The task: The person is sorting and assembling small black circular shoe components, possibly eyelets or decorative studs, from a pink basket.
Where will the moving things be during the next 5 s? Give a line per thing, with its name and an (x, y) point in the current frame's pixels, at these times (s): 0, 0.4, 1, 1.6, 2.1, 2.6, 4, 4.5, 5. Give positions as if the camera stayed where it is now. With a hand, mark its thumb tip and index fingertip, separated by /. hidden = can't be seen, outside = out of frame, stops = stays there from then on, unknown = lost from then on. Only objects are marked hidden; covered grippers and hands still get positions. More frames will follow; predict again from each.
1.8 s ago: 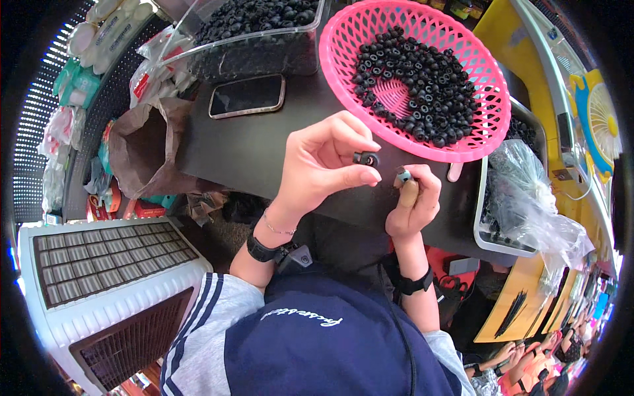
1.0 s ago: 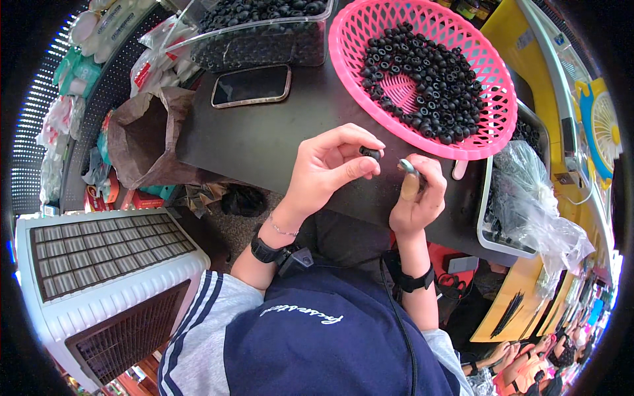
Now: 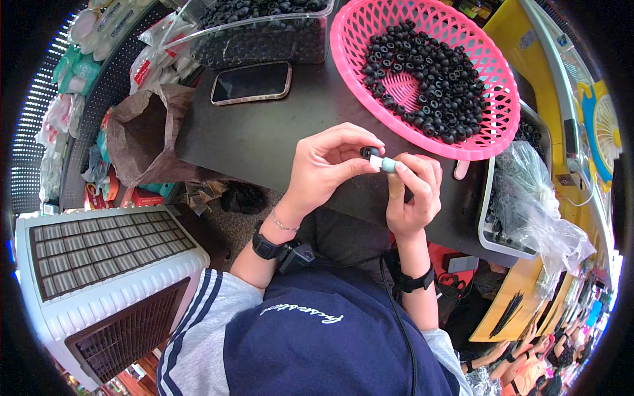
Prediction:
teal utility knife: (388, 165) (389, 164) (402, 165) (398, 167) (394, 166) hidden (413, 168) (410, 165) (407, 164)
small black round cap: (369, 152) (369, 152) (377, 153) (378, 162) (374, 160) (374, 161) (378, 155) (361, 130) outside
left hand: (375, 167)/(378, 143) (375, 164)/(378, 145) (379, 164)/(385, 144) (384, 175)/(388, 149) (379, 175)/(386, 152) (380, 175)/(384, 154) (381, 166)/(385, 144) (358, 134)/(365, 119) outside
right hand: (385, 170)/(399, 163) (385, 170)/(399, 163) (399, 167)/(412, 163) stops

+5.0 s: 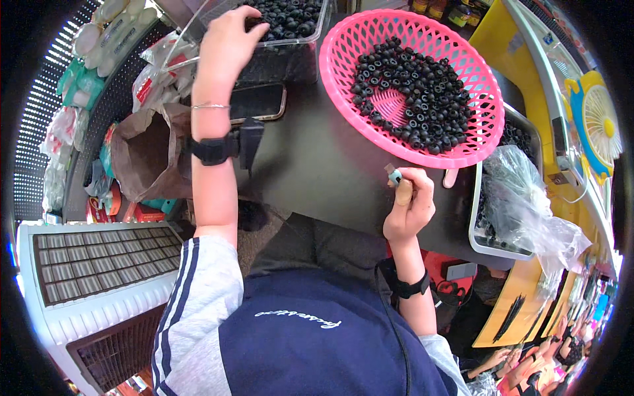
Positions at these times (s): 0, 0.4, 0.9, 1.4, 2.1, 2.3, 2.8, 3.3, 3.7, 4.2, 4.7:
teal utility knife: (395, 176) (397, 179) (395, 179) (403, 176) (396, 172) (385, 169) (371, 176) (368, 175) (368, 174) (383, 178) (378, 181)
small black round cap: hidden hidden hidden (385, 78) (353, 158) (356, 165) (351, 164) (349, 165) (347, 167) (359, 179) (356, 177)
left hand: (264, 22)/(254, 14) (384, 85)/(390, 74) (374, 100)/(377, 89) (375, 70)/(370, 86) (354, 164)/(360, 151) (357, 175)/(363, 155) (356, 178)/(356, 155) (357, 177)/(354, 157) (357, 177)/(356, 159) (365, 194)/(365, 167) (365, 194)/(368, 166)
right hand: (403, 178)/(403, 170) (404, 180)/(404, 173) (403, 180)/(402, 172) (408, 180)/(408, 170) (393, 177)/(401, 168) (384, 175)/(394, 164) (373, 182)/(379, 171) (370, 183)/(374, 172) (367, 182)/(374, 174) (384, 178)/(387, 174) (379, 178)/(383, 175)

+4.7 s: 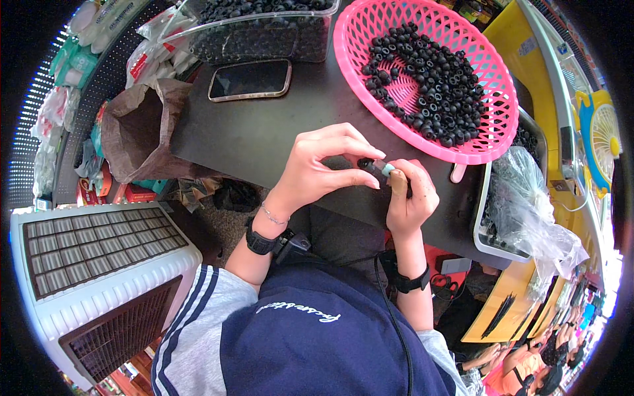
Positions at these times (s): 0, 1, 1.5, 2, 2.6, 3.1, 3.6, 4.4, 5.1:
teal utility knife: (387, 169) (386, 171) (384, 172) (399, 174) (398, 172) (400, 172) (397, 172) (393, 170) (385, 162)
left hand: (374, 183)/(380, 154) (375, 181)/(375, 160) (373, 181)/(373, 162) (372, 178)/(373, 156) (293, 46)/(294, 34) (305, 8)/outside (297, 9)/outside (267, 2)/outside (399, 71)/(402, 57)
right hand: (388, 167)/(392, 164) (389, 166)/(390, 163) (386, 167)/(386, 165) (403, 169)/(400, 166) (410, 168)/(402, 164) (405, 168)/(402, 166) (404, 167)/(402, 166) (400, 164)/(400, 167) (390, 163)/(395, 162)

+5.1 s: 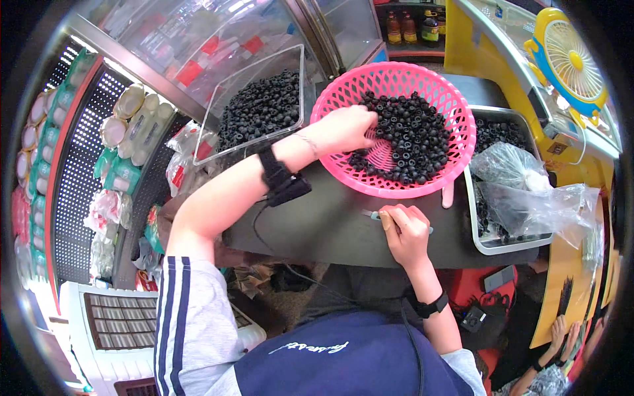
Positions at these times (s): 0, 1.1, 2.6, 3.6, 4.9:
teal utility knife: (376, 216) (367, 229) (365, 231) (376, 230) (375, 232)
left hand: (369, 139)/(367, 126) (353, 233)/(350, 217) (354, 236)/(348, 221) (366, 241)/(362, 221) (363, 236)/(358, 223)
right hand: (380, 214)/(384, 213) (368, 232)/(369, 219) (368, 237)/(366, 226) (376, 224)/(379, 223) (377, 225)/(379, 225)

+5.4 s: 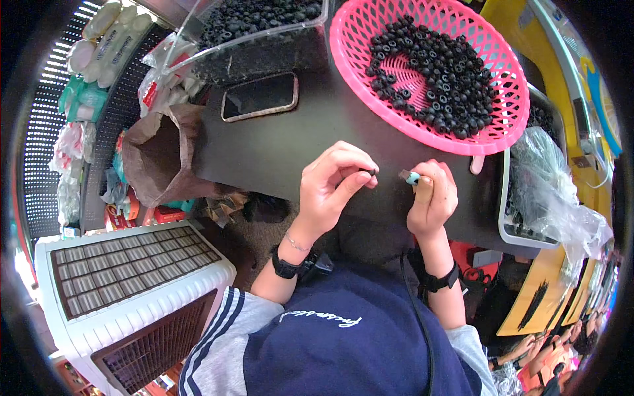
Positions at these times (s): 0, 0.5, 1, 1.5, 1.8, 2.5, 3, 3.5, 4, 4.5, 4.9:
teal utility knife: (412, 178) (413, 177) (414, 181) (422, 178) (416, 182) (405, 177) (404, 178) (404, 170) (405, 166) (429, 164) (427, 162)
small black round cap: hidden hidden hidden (420, 104) (396, 171) (384, 166) (387, 169) (384, 159) (384, 158) (386, 159) hidden
left hand: (368, 175)/(370, 164) (254, 6)/outside (390, 80)/(393, 73) (414, 115)/(424, 94) (392, 182)/(397, 155) (388, 181)/(387, 154) (386, 179)/(388, 156) (386, 167)/(393, 148) (389, 165)/(395, 147) (385, 163)/(390, 150) (327, 75)/(319, 69)
right hand: (420, 170)/(415, 173) (420, 171)/(416, 173) (420, 175)/(416, 178) (426, 175)/(424, 173) (417, 179)/(423, 175) (398, 182)/(418, 170) (396, 183)/(414, 169) (396, 179)/(411, 164) (403, 173)/(418, 163) (424, 168)/(437, 161) (422, 166)/(434, 158)

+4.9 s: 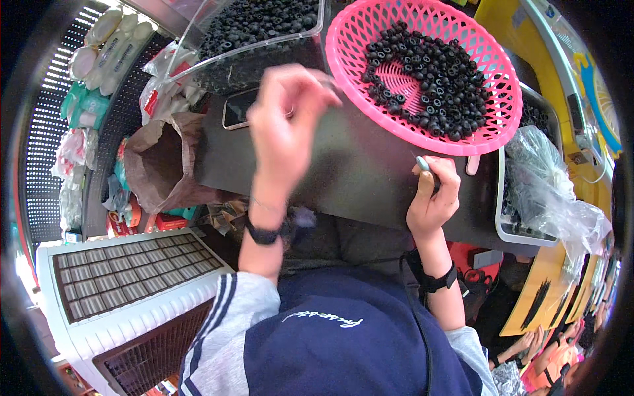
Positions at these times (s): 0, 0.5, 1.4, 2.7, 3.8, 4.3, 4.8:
teal utility knife: (422, 164) (422, 174) (427, 177) (393, 171) (408, 172) (411, 172) (405, 173)
small black round cap: hidden hidden (429, 79) (375, 161) (381, 167) (369, 159) (383, 171)
left hand: (322, 84)/(315, 78) (373, 33)/(371, 15) (429, 91)/(433, 72) (378, 170)/(378, 150) (387, 177)/(386, 157) (366, 156)/(370, 151) (387, 184)/(386, 161)
right hand: (417, 169)/(428, 161) (418, 176)/(429, 167) (422, 180)/(432, 169) (393, 178)/(402, 164) (412, 169)/(411, 167) (415, 168)/(414, 166) (409, 167)/(411, 168)

